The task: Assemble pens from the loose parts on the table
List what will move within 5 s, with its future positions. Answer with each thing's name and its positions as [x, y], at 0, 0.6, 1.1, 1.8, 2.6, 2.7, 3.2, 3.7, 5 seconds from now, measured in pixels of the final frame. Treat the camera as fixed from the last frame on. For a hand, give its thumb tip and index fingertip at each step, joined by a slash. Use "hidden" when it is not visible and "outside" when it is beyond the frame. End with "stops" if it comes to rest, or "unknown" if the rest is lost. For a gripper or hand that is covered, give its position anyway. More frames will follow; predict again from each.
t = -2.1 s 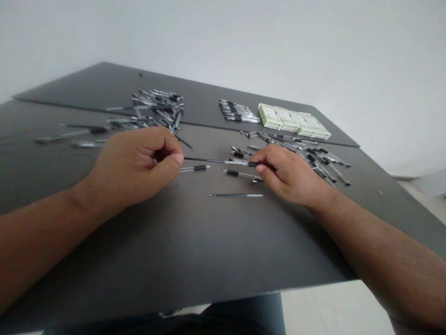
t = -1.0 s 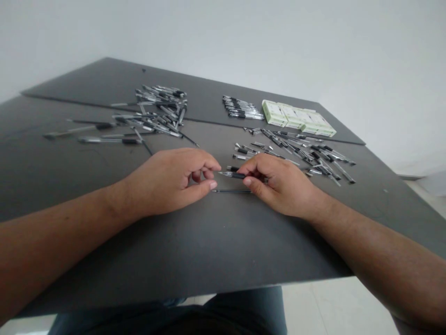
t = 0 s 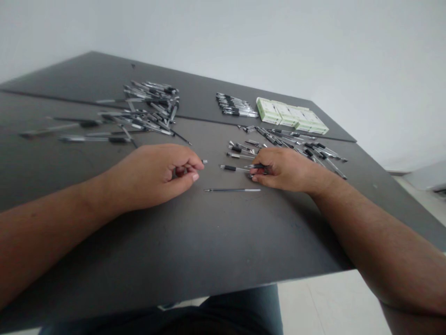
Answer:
clear pen barrel with black grip: [263, 168] [260, 168] [255, 161] [237, 166] [236, 160] [236, 159] [235, 163] [234, 165] [229, 174]
small silver pen tip: hidden hidden [241, 167] [212, 174] [204, 163] [204, 161] [205, 162] [205, 164] [207, 171]
left hand: [194, 175]/[197, 172] [195, 176]/[198, 174] [205, 177]/[211, 173] [219, 183]/[209, 188] [202, 165]/[199, 172] [201, 164]/[198, 169] [198, 163]/[196, 167] [197, 166]/[196, 169] [199, 173]/[197, 177]
right hand: [254, 176]/[253, 176] [251, 174]/[253, 174] [240, 173]/[242, 169] [215, 173]/[215, 173] [232, 166]/[226, 160] [235, 161]/[228, 160] [232, 165]/[223, 164] [231, 167]/[222, 165] [225, 176]/[221, 173]

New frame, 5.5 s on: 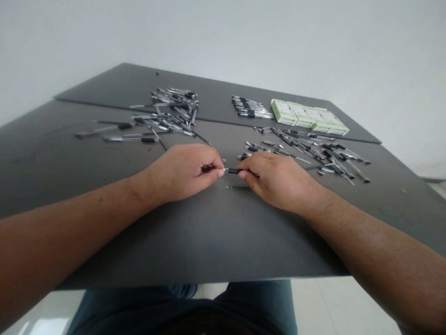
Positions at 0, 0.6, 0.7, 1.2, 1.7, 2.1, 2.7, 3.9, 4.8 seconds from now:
clear pen barrel with black grip: [242, 172] [244, 173] [245, 172] [243, 173] [243, 173] [244, 174] [245, 176] [244, 169] [269, 131]
small silver pen tip: [226, 170] [226, 171] [226, 171] [227, 171] [227, 171] [226, 172] [226, 174] [224, 165] [254, 116]
left hand: [220, 170]/[216, 174] [219, 171]/[217, 174] [219, 170]/[217, 174] [219, 171]/[217, 174] [219, 171]/[217, 174] [219, 171]/[217, 176] [218, 174]/[217, 178] [219, 166]/[216, 171] [187, 131]/[190, 128]
right hand: [240, 173]/[236, 174] [239, 174]/[236, 175] [238, 175]/[235, 173] [238, 174]/[236, 175] [238, 175]/[234, 175] [238, 175]/[236, 176] [236, 178]/[233, 179] [241, 172]/[238, 172] [261, 131]/[265, 138]

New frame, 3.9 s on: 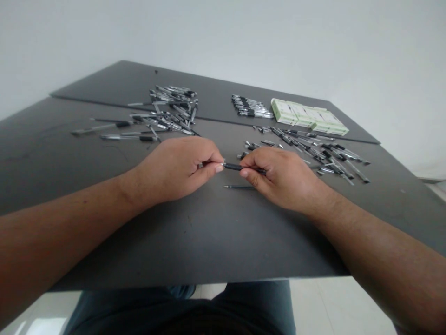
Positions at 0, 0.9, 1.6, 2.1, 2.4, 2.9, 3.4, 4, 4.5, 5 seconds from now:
clear pen barrel with black grip: [244, 168] [269, 131] [287, 120] [273, 141] [269, 139] [269, 141] [265, 145] [255, 158] [249, 155] [248, 156]
small silver pen tip: [224, 165] [254, 115] [278, 106] hidden hidden hidden [248, 138] [233, 152] hidden hidden
clear pen cap: hidden hidden hidden hidden hidden hidden [246, 147] [223, 159] [220, 147] [223, 149]
left hand: [218, 165]/[216, 170] [187, 130]/[189, 127] [199, 149]/[201, 148] [200, 153]/[202, 151] [202, 154]/[204, 153] [206, 158]/[206, 157] [212, 162]/[217, 154] [216, 160]/[215, 161] [211, 147]/[211, 150] [212, 150]/[213, 154]
right hand: [240, 171]/[237, 171] [261, 130]/[265, 137] [283, 128]/[281, 126] [266, 145]/[265, 143] [262, 146]/[261, 142] [263, 145]/[264, 148] [254, 151]/[252, 152] [243, 163]/[245, 160] [250, 156]/[243, 156] [251, 157]/[243, 157]

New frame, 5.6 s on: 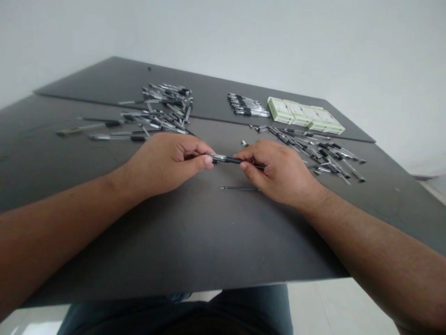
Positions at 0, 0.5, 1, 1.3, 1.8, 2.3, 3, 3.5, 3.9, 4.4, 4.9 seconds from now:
clear pen barrel with black grip: [242, 162] [241, 163] [243, 162] [249, 153] [254, 116] [249, 114] stops
clear pen cap: [218, 158] [219, 161] [224, 154] [226, 150] hidden hidden hidden hidden hidden hidden hidden
clear pen barrel with black grip: [258, 150] [258, 150] [258, 150] [258, 150] [258, 150] [258, 150] [259, 149] [263, 135] [266, 168] [252, 182] [249, 178]
thin ink refill: [241, 188] [241, 188] [241, 188] [241, 188] [241, 188] [241, 188] [241, 188] [241, 188] [241, 188] [238, 183] [230, 178]
right hand: [243, 163]/[233, 163] [243, 166]/[234, 166] [243, 165]/[235, 166] [252, 155]/[245, 155] [259, 118]/[255, 118] [254, 117]/[252, 117] [259, 144]/[257, 146] [257, 139]/[256, 139] [254, 180]/[252, 176] [249, 184]/[248, 183] [243, 180]/[241, 179]

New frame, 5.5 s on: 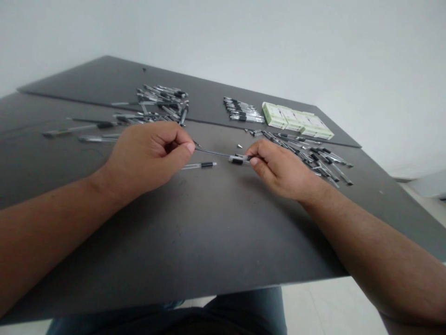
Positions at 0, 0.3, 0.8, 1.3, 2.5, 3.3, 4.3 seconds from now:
left hand: [190, 147]/[185, 154] [183, 139]/[179, 148] [185, 141]/[181, 150] [186, 141]/[182, 150] [183, 140]/[181, 149] [186, 142]/[183, 149] [187, 144]/[186, 151]

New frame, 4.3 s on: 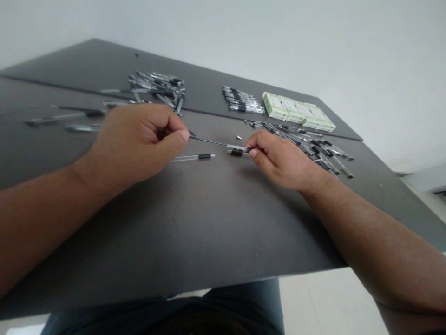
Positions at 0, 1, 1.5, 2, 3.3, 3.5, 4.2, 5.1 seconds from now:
clear pen barrel with black grip: [255, 152] [236, 170] [248, 157] [275, 138] [272, 140] [272, 140] [271, 140] [278, 132]
thin ink refill: [217, 142] [216, 166] [224, 149] hidden hidden hidden hidden hidden
left hand: [183, 133]/[182, 142] [203, 165]/[205, 169] [204, 167]/[208, 159] [202, 169]/[206, 162] [203, 174]/[205, 171] [204, 174]/[206, 172] [203, 175]/[204, 175] [207, 176]/[209, 173]
right hand: [250, 154]/[243, 154] [229, 174]/[228, 173] [240, 159]/[236, 158] [266, 142]/[262, 142] [263, 146]/[265, 146] [262, 146]/[264, 146] [262, 144]/[263, 147] [260, 142]/[262, 142]

